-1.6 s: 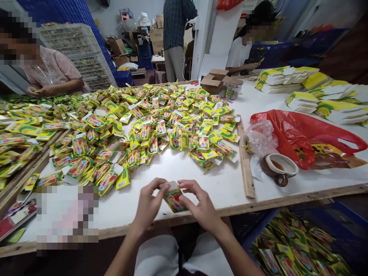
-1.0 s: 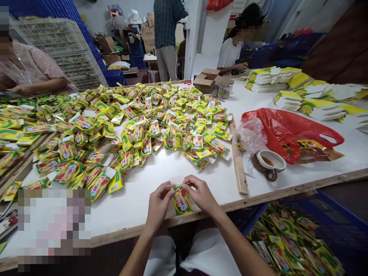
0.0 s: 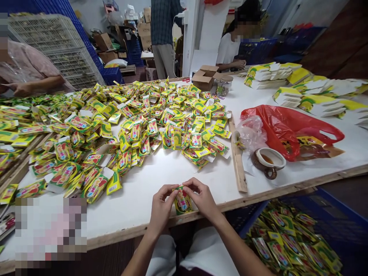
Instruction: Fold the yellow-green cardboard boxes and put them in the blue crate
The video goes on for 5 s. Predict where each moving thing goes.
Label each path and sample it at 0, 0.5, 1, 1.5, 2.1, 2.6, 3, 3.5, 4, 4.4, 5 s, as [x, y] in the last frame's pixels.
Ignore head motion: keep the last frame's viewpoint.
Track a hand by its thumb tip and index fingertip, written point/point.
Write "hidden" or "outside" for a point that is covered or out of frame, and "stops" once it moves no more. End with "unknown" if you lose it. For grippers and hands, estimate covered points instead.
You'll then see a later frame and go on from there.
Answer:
yellow-green cardboard box: hidden [202, 163] [178, 180] [178, 192] [182, 201] [181, 199] [230, 202] hidden hidden hidden hidden
yellow-green cardboard box: [114, 183] [114, 183] [114, 183] [114, 183] [114, 183] [114, 183] [114, 183] [138, 189] [173, 196] [174, 201] [173, 201]
left hand: [179, 192]/[181, 188] [179, 190]/[180, 187] [172, 184]/[165, 174] [175, 195]/[170, 181] [178, 190]/[179, 187] [177, 186]/[178, 185] [143, 185]/[138, 179] [133, 198]/[125, 191] [170, 199]/[167, 184] [170, 194]/[169, 184] [170, 190]/[172, 187]
right hand: [183, 187]/[181, 188] [211, 165]/[217, 156] [186, 193]/[191, 183] [185, 190]/[183, 178] [182, 187]/[179, 189] [182, 183]/[180, 186] [228, 188]/[225, 188] [190, 193]/[188, 192] [180, 194]/[177, 184] [178, 185]/[174, 182] [174, 186]/[172, 189]

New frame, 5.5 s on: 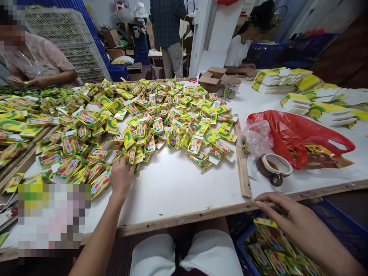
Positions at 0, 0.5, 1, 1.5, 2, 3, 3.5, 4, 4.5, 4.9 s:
yellow-green cardboard box: [129, 166] [181, 194] [182, 200] [184, 201] [184, 200] [184, 202] hidden hidden hidden hidden
yellow-green cardboard box: hidden [129, 168] [129, 168] [129, 168] [129, 168] [129, 168] [131, 168] [184, 196] [183, 201] [182, 205]
left hand: [133, 162]/[128, 156] [181, 203]/[179, 188] [179, 193]/[177, 189] [180, 189]/[181, 187] [179, 188]/[180, 187] [182, 192]/[186, 191] [137, 171]/[126, 164] [175, 208]/[184, 192] [177, 193]/[180, 187] [178, 193]/[180, 192]
right hand: [256, 204]/[256, 202] [183, 187]/[188, 178] [184, 183]/[185, 185] [186, 186]/[183, 188] [185, 185]/[183, 187] [182, 190]/[181, 189] [260, 207]/[255, 203] [184, 189]/[185, 176] [187, 188]/[181, 189] [183, 193]/[179, 189]

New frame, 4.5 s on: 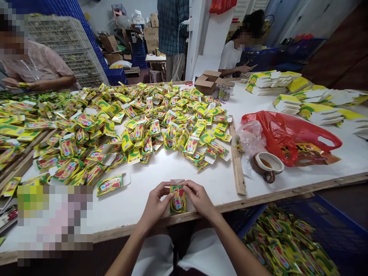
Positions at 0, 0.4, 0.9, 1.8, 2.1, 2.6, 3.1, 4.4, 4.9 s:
yellow-green cardboard box: [110, 185] [110, 185] [110, 185] [140, 184] [170, 197] [170, 200] [166, 202] hidden hidden
yellow-green cardboard box: [195, 158] [195, 158] [195, 158] [195, 158] [195, 158] [195, 158] [195, 158] [181, 164] [168, 200]
left hand: [174, 192]/[176, 186] [175, 192]/[177, 190] [172, 188]/[174, 187] [149, 184]/[138, 170] [172, 192]/[165, 184] [165, 193]/[167, 189] [165, 190]/[165, 187] [163, 188]/[157, 178] [164, 191]/[164, 186]
right hand: [183, 187]/[178, 188] [179, 191]/[175, 188] [177, 184]/[175, 188] [210, 192]/[206, 192] [175, 190]/[178, 185] [173, 185]/[169, 188] [170, 188]/[167, 187] [185, 167]/[190, 155] [173, 186]/[169, 183]

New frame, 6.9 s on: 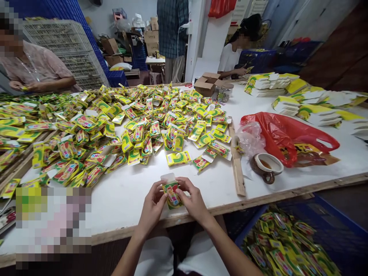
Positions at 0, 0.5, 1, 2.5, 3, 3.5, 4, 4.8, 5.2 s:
yellow-green cardboard box: [172, 193] [176, 201] [176, 200] hidden hidden hidden hidden hidden hidden
yellow-green cardboard box: [178, 158] [178, 158] [178, 158] [175, 195] [178, 200] [178, 199] [212, 205] hidden hidden
yellow-green cardboard box: [202, 162] [202, 162] [202, 162] [202, 162] [202, 162] [202, 162] [202, 162] [175, 191] [175, 200]
left hand: [168, 193]/[167, 183] [173, 191]/[173, 185] [173, 189]/[174, 188] [173, 195]/[173, 187] [175, 190]/[176, 181] [174, 185]/[176, 187] [170, 191]/[169, 183] [173, 188]/[168, 180] [171, 189]/[173, 189]
right hand: [179, 189]/[175, 180] [178, 188]/[174, 185] [177, 186]/[175, 188] [182, 191]/[180, 181] [182, 187]/[178, 183] [179, 182]/[177, 186] [211, 189]/[208, 192] [175, 184]/[177, 175] [179, 187]/[175, 189]

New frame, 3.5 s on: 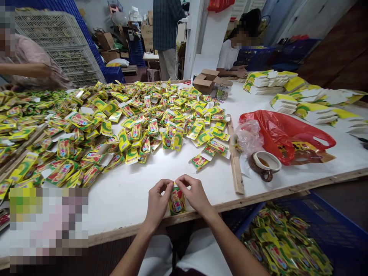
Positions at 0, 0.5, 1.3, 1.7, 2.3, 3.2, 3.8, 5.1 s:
yellow-green cardboard box: [177, 199] [212, 205] hidden hidden hidden hidden hidden hidden
yellow-green cardboard box: [201, 160] [201, 160] [174, 191] [173, 200] [172, 200] hidden hidden hidden
yellow-green cardboard box: [131, 156] [131, 156] [131, 156] [131, 156] [131, 156] [128, 157] [171, 200] [172, 201]
left hand: [173, 185]/[175, 186] [169, 190]/[167, 183] [172, 188]/[167, 180] [170, 189]/[171, 188] [169, 188]/[170, 185] [132, 167]/[131, 159] [166, 194]/[160, 185] [169, 186]/[170, 186]
right hand: [178, 182]/[176, 186] [210, 189]/[207, 192] [174, 184]/[176, 174] [178, 187]/[174, 189] [173, 184]/[171, 184] [248, 192]/[243, 190] [178, 193]/[177, 186] [174, 184]/[172, 186]

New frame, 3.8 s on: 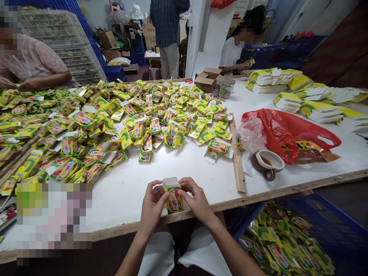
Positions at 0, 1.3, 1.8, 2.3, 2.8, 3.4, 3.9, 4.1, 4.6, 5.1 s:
yellow-green cardboard box: [174, 197] [174, 198] [229, 205] hidden hidden hidden hidden hidden hidden hidden
yellow-green cardboard box: [147, 143] [147, 143] [147, 143] [162, 165] [174, 193] [176, 197] [176, 197] [177, 197] hidden hidden
yellow-green cardboard box: [145, 156] [145, 156] [145, 156] [145, 156] [145, 156] [145, 156] [145, 156] [145, 156] [145, 152] [173, 188]
left hand: [168, 192]/[162, 183] [171, 184]/[172, 184] [156, 168]/[150, 161] [162, 177]/[151, 168] [171, 192]/[168, 178] [173, 187]/[175, 182] [174, 183]/[174, 182] [173, 185]/[175, 184] [149, 156]/[141, 151] [175, 195]/[165, 180]
right hand: [180, 191]/[179, 184] [176, 182]/[174, 184] [224, 190]/[223, 193] [191, 183]/[191, 180] [180, 191]/[180, 180] [181, 183]/[179, 184] [178, 182]/[177, 182] [178, 182]/[176, 185] [257, 198]/[256, 195] [179, 186]/[180, 178]

